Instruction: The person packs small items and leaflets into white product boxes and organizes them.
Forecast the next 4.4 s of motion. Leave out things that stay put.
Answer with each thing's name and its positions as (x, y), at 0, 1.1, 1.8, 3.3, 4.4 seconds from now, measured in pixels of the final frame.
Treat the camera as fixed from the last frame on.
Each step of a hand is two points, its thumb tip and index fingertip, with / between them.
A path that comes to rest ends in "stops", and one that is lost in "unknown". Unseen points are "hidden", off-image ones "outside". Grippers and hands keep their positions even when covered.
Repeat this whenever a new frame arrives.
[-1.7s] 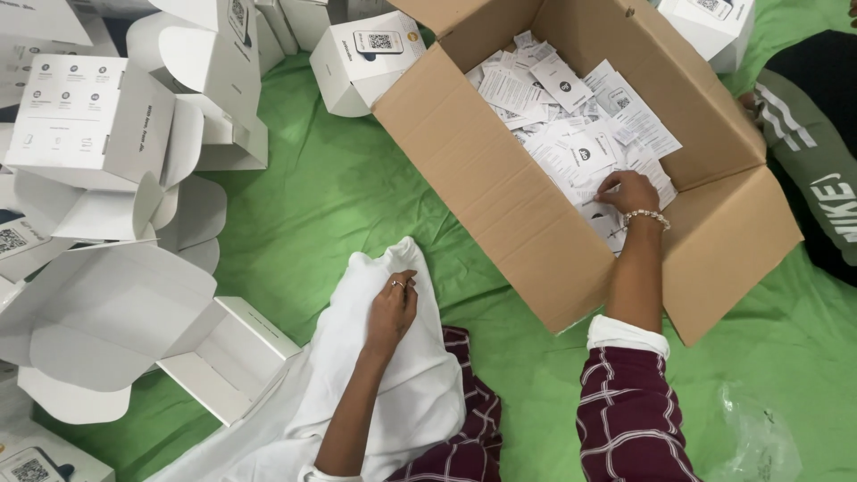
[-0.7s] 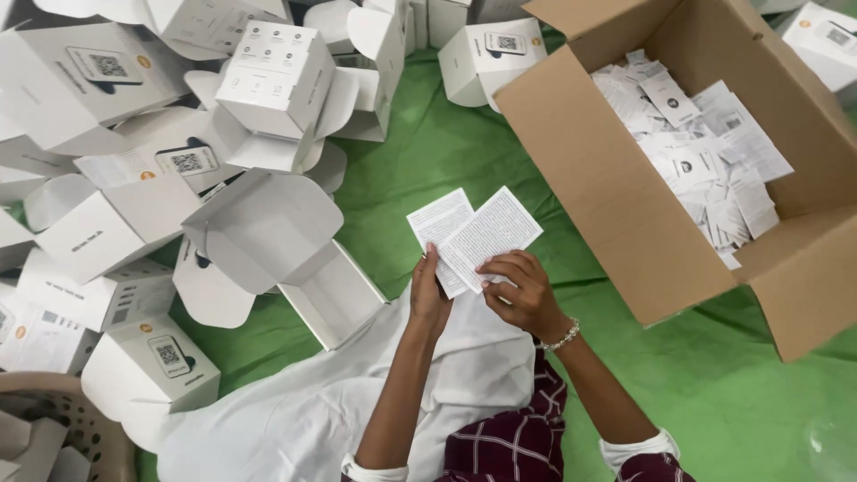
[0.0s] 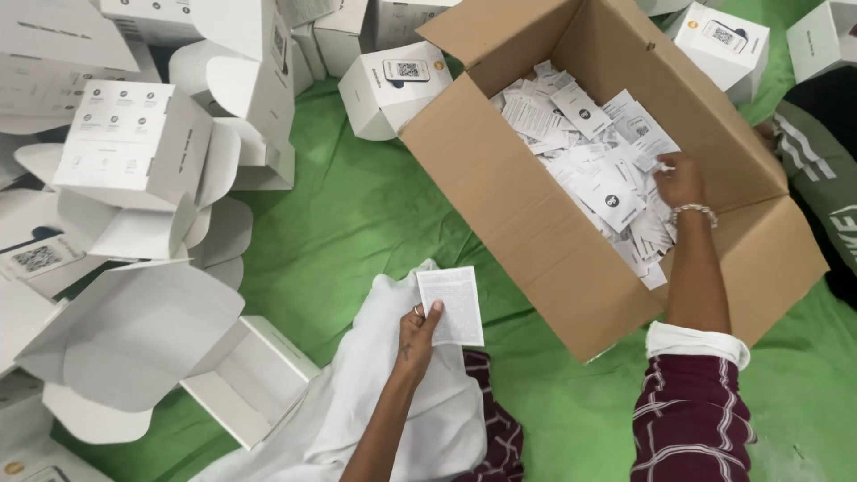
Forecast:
printed text leaflets: (450, 307) (472, 320) (469, 322) hidden hidden
QR code leaflet: (636, 130) (636, 112) (629, 111) (272, 421) (272, 421)
left hand: (437, 302)/(449, 306) (458, 316)/(472, 318) (453, 320)/(468, 325) outside outside
right hand: (653, 171)/(658, 159) (621, 137)/(625, 135) (601, 92)/(611, 87) (262, 432)/(250, 414) outside

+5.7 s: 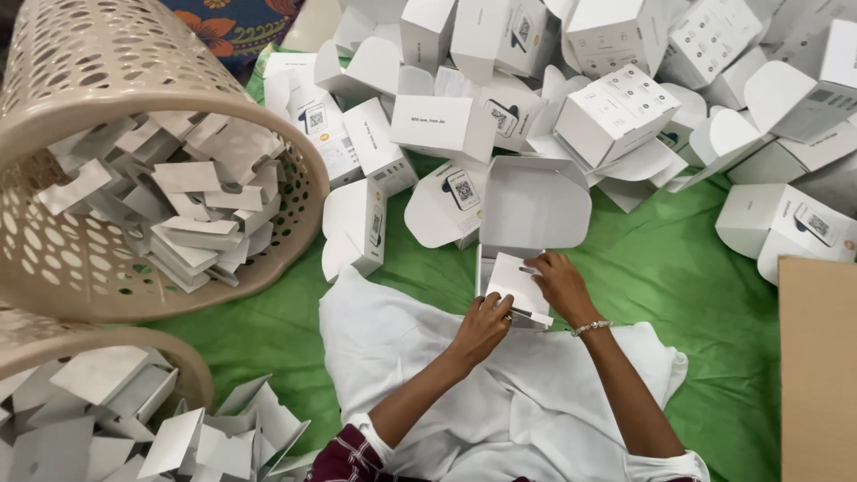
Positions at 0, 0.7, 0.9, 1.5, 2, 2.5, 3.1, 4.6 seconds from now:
small folded cardboard insert: (518, 288) (514, 283) (511, 283) (469, 324) (469, 324) (469, 324) hidden hidden
white cardboard insert with hole: hidden hidden hidden outside outside (174, 453) (474, 322) (524, 272)
left hand: (500, 321)/(499, 319) (482, 316)/(490, 296) (486, 315)/(493, 300) (287, 383)/(277, 361) (341, 456)/(332, 420) (216, 412)/(212, 407) (438, 295)/(445, 262) (485, 285)/(495, 245)
right hand: (533, 280)/(528, 257) (528, 269)/(525, 250) (529, 270)/(527, 258) (369, 309)/(369, 299) (326, 388)/(326, 379) (318, 360)/(317, 348) (531, 339)/(519, 251) (547, 291)/(549, 238)

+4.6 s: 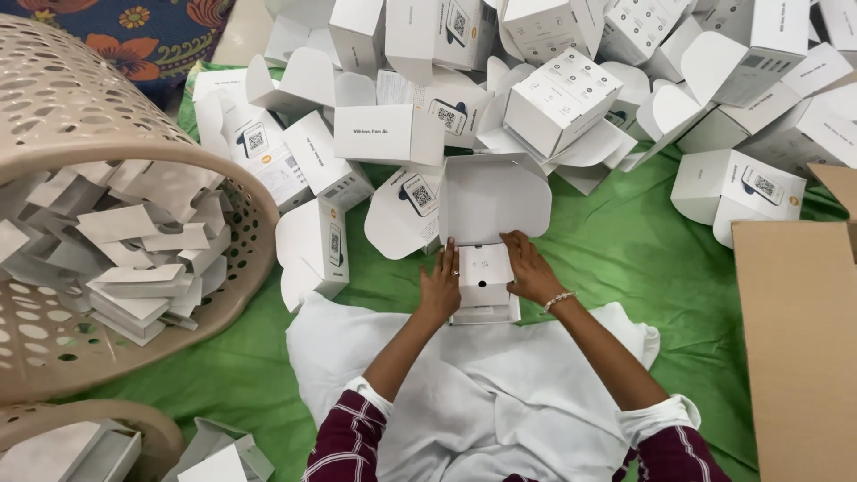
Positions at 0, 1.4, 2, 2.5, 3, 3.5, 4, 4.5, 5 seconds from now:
white product box: (483, 281) (491, 269) (493, 262) (493, 262) (493, 262) (493, 262) (493, 262) (493, 262) (500, 266)
white cardboard insert with hole: (483, 273) (494, 263) (495, 254) stops
small white sachet: hidden hidden hidden hidden hidden outside (794, 280) (489, 303) (489, 303)
left hand: (450, 290)/(453, 248) (493, 287)/(487, 273) (668, 343)/(686, 316) (662, 344)/(672, 329) (670, 346)/(683, 330) (674, 350)/(688, 331) (642, 346)/(655, 323) (445, 289)/(433, 271) (469, 242)/(467, 244)
right hand: (510, 287)/(503, 234) (506, 300)/(516, 259) outside outside outside outside (789, 291)/(799, 277) (538, 272)/(545, 255) (546, 247)/(557, 241)

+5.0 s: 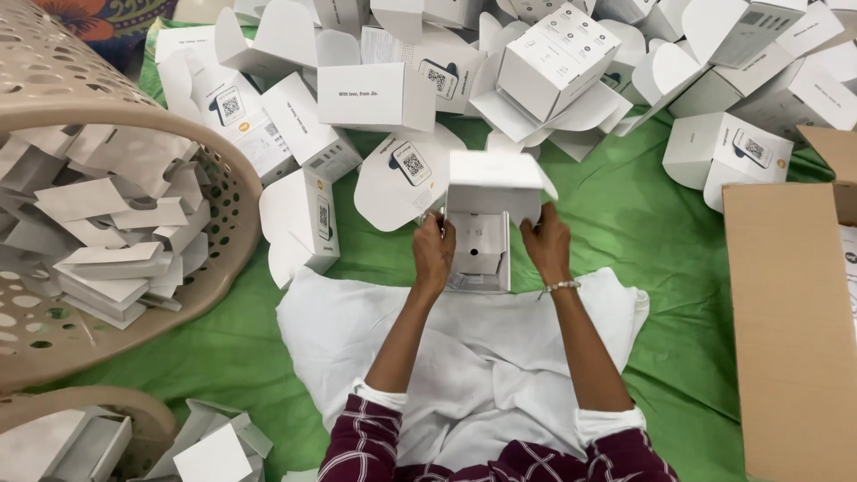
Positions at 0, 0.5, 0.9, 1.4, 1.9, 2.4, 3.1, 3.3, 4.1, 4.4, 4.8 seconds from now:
white product box: (478, 244) (476, 255) (477, 255) (466, 265) (495, 248) (497, 247) (497, 248) (491, 250) (500, 231) (516, 297) hidden
left hand: (445, 220)/(442, 222) (441, 267)/(429, 245) (430, 216)/(419, 233) (433, 258)/(431, 267) (458, 220)/(450, 261) (456, 225)/(467, 223) (471, 285)/(470, 234) (463, 275)/(472, 248) (483, 272)/(459, 237) (425, 246)/(430, 241) (435, 245)/(445, 239)
right hand: (524, 222)/(535, 215) (501, 274)/(509, 258) (534, 217)/(534, 210) (493, 263)/(503, 263) (535, 215)/(531, 229) (536, 216)/(532, 206) (512, 287)/(520, 231) (511, 281)/(515, 241) (553, 257)/(558, 231) (560, 287)/(555, 255) outside

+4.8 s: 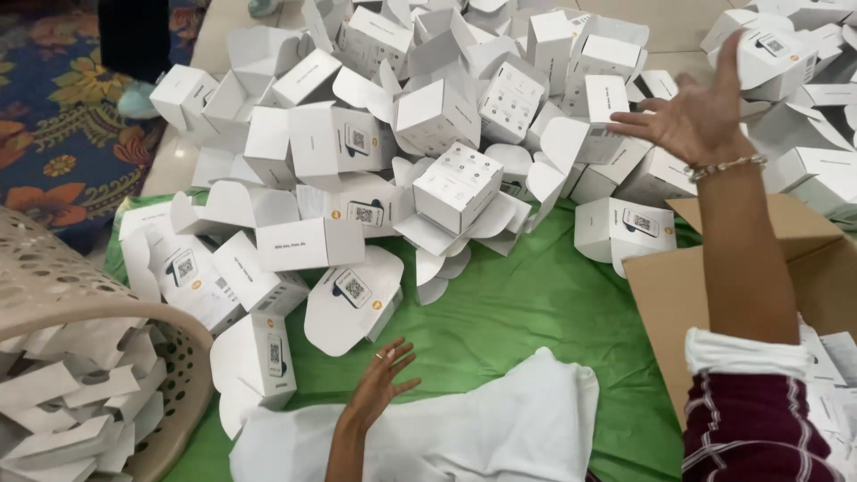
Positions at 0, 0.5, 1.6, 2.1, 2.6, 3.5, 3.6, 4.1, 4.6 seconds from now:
white product box: (457, 187) (457, 187) (437, 157) (455, 167) (509, 167) (413, 341) (411, 344) (419, 336) (419, 336)
Jio logo booklet: hidden hidden hidden hidden hidden hidden hidden (826, 359) (806, 374)
left hand: (391, 350)/(402, 340) (432, 344)/(443, 336) (420, 280)/(417, 278) (431, 221)/(428, 226) (425, 179)/(423, 178) (393, 303)/(392, 254) (398, 297)/(392, 254) (577, 355)/(587, 303) (598, 381)/(610, 354)
right hand: (748, 37)/(677, 76) (563, 277)/(549, 271) (423, 192)/(422, 162) (441, 208)/(435, 158) (514, 198)/(595, 166) (424, 385)/(452, 376) (429, 384)/(460, 385) (765, 349)/(741, 344) (798, 378)/(837, 376)

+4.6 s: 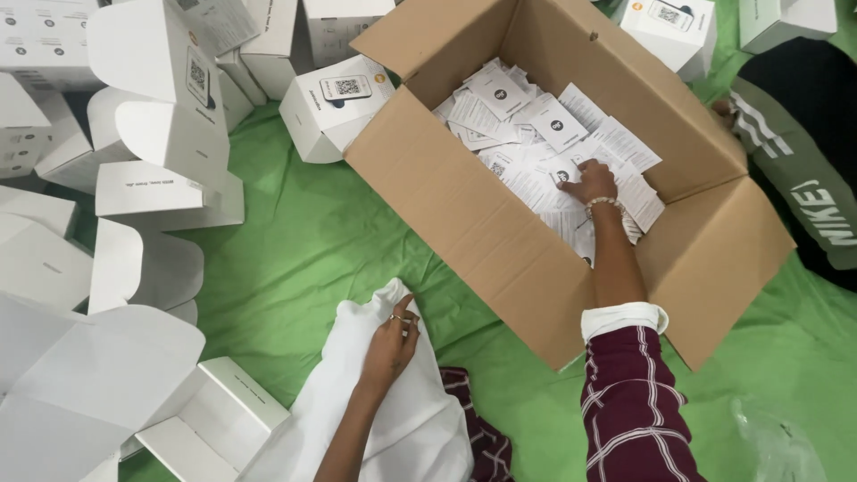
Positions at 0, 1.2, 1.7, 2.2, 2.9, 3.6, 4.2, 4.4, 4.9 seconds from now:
white product box: (214, 426) (214, 426) (214, 426) (214, 426) (244, 398) (232, 419) (215, 390) stops
Jio logo booklet: (562, 179) (247, 441) (238, 419) (234, 430) (227, 401) stops
left hand: (415, 325)/(410, 293) (224, 467)/(241, 445) (226, 476)/(205, 473) (217, 459)/(202, 453) (232, 451)/(208, 431) (216, 470)/(180, 455) (338, 352)/(316, 335) (375, 326)/(358, 301) (398, 320)/(388, 294)
right hand: (561, 184)/(582, 165) (239, 417)/(221, 382) (248, 410)/(246, 375) (237, 435)/(252, 424) (260, 307)/(250, 291) (258, 238)/(248, 228) (618, 154)/(622, 147) (588, 192)/(584, 184) (606, 169)/(620, 167)

